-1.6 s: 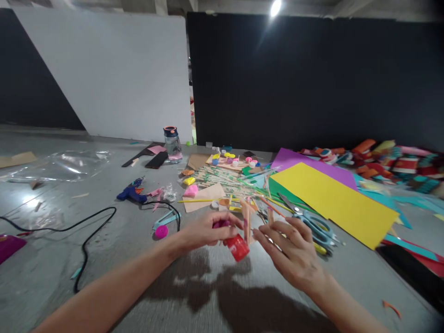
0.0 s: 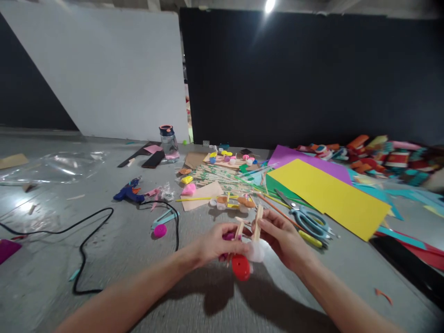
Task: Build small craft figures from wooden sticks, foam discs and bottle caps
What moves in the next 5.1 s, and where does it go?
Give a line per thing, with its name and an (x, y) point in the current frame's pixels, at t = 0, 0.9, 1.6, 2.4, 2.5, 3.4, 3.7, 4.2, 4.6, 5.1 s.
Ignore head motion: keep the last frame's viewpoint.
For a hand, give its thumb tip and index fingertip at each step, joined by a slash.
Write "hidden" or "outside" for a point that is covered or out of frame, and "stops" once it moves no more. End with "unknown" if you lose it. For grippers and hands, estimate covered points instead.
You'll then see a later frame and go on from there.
T-shaped stick figure with magenta discs and white cap: (232, 240) (232, 232) (228, 225) (230, 226) (230, 227) (231, 228) (231, 229) (232, 231) (229, 240) (228, 236)
V-shaped stick figure with red bottle cap: (252, 245) (252, 234) (246, 232) (248, 232) (249, 232) (252, 238) (249, 241) (251, 239) (253, 246) (247, 248)
left hand: (250, 246)/(249, 239) (253, 239)/(250, 228) (245, 236)/(237, 227) (244, 237)/(235, 232) (246, 238)/(237, 233) (248, 238)/(236, 234) (250, 239)/(239, 234) (251, 238)/(244, 233) (248, 227)/(245, 235) (235, 226)/(240, 241)
right hand: (259, 219)/(260, 222) (259, 214)/(261, 217) (249, 220)/(253, 232) (238, 227)/(244, 226) (239, 225)/(245, 228) (248, 220)/(252, 229) (251, 218)/(251, 228) (246, 223)/(252, 231) (246, 229)/(254, 233) (259, 210)/(263, 224)

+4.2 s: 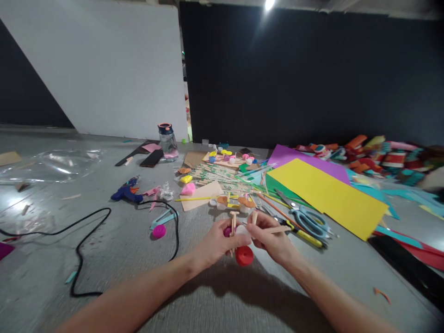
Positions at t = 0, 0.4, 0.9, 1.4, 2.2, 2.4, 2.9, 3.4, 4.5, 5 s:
T-shaped stick figure with magenta discs and white cap: (233, 232) (230, 242) (229, 237) (230, 234) (232, 240) (226, 236) (225, 229) (224, 227) (240, 253) (225, 230)
V-shaped stick figure with red bottle cap: (253, 240) (254, 248) (248, 249) (253, 244) (249, 258) (241, 250) (246, 241) (249, 233) (246, 227) (253, 225)
left hand: (252, 239)/(245, 234) (249, 228)/(246, 236) (238, 227)/(241, 242) (247, 228)/(239, 233) (242, 231)/(243, 240) (234, 225)/(236, 242) (235, 214)/(233, 222) (232, 210)/(230, 216) (249, 257)/(252, 244) (234, 217)/(237, 220)
right hand: (248, 224)/(254, 232) (248, 230)/(255, 234) (261, 211)/(265, 225) (246, 227)/(254, 238) (256, 232)/(262, 252) (265, 222)/(270, 241) (247, 235)/(247, 238) (252, 224)/(255, 235) (240, 225)/(249, 236) (245, 220)/(244, 222)

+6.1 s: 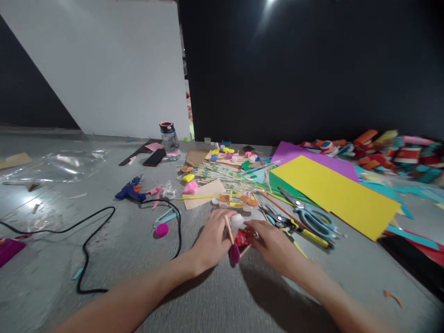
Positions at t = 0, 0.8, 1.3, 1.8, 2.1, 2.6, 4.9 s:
T-shaped stick figure with magenta discs and white cap: (231, 228) (227, 240) stops
left hand: (235, 232)/(239, 215) (215, 218)/(219, 204) (185, 183)/(189, 174) (212, 162)/(211, 158) (211, 156)/(208, 153) (221, 165)/(221, 166) (213, 155)/(209, 152)
right hand: (251, 235)/(243, 229) (250, 210)/(248, 194) (239, 185)/(239, 184) (243, 153)/(245, 152) (244, 153)/(245, 150) (237, 171)/(237, 171) (244, 160)/(245, 154)

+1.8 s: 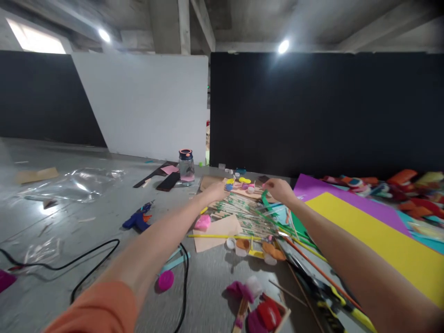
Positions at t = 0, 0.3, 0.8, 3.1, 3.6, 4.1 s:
craft figure with pink foam discs: (253, 186) (253, 186) (253, 186) (253, 186) (253, 186) (243, 180)
left hand: (229, 193)/(228, 188) (228, 185)/(224, 180) (239, 197)/(239, 198) (229, 183)/(225, 179) (225, 180)/(219, 169) (251, 189)/(251, 186)
right hand: (263, 185)/(266, 184) (264, 185)/(265, 181) (257, 206)/(257, 205) (262, 191)/(263, 184) (262, 189)/(263, 183) (257, 186)/(255, 172)

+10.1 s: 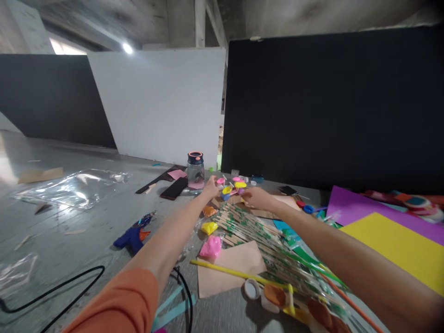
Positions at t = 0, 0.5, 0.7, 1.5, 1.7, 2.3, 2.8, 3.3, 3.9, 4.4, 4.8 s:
craft figure with orange discs and white caps: (297, 305) (297, 305) (297, 305) (297, 305) (297, 305) (295, 292) (301, 289) (275, 244) (231, 196) stops
left hand: (222, 182)/(218, 178) (224, 193)/(220, 188) (222, 192)/(218, 187) (291, 273)/(284, 268) (281, 304)/(280, 271) (276, 305)/(281, 269) (284, 299)/(282, 277) (259, 258)/(258, 246) (224, 195)/(221, 191) (218, 197)/(215, 193) (216, 196)/(213, 191)
right hand: (239, 200)/(240, 197) (235, 187)/(237, 185) unknown

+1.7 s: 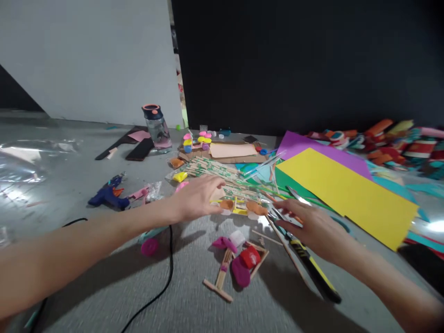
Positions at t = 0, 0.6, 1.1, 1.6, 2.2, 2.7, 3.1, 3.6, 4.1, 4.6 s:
craft figure with orange discs and white caps: (241, 207) (238, 203) (238, 197) (225, 177) (196, 151) stops
left hand: (225, 209)/(227, 192) (225, 212)/(230, 193) (226, 204)/(226, 194) (214, 188)/(214, 181) (189, 151)/(186, 148) (185, 155)/(181, 151) (183, 154)/(179, 150) (169, 136)/(170, 136) (220, 150)/(223, 151) (227, 266)/(223, 241)
right hand: (276, 222)/(270, 210) (254, 209)/(245, 194) (254, 201)/(250, 184) (237, 181)/(235, 167) (206, 154)/(208, 150) (207, 157)/(209, 154) (212, 157)/(214, 153) (246, 170)/(242, 167) unknown

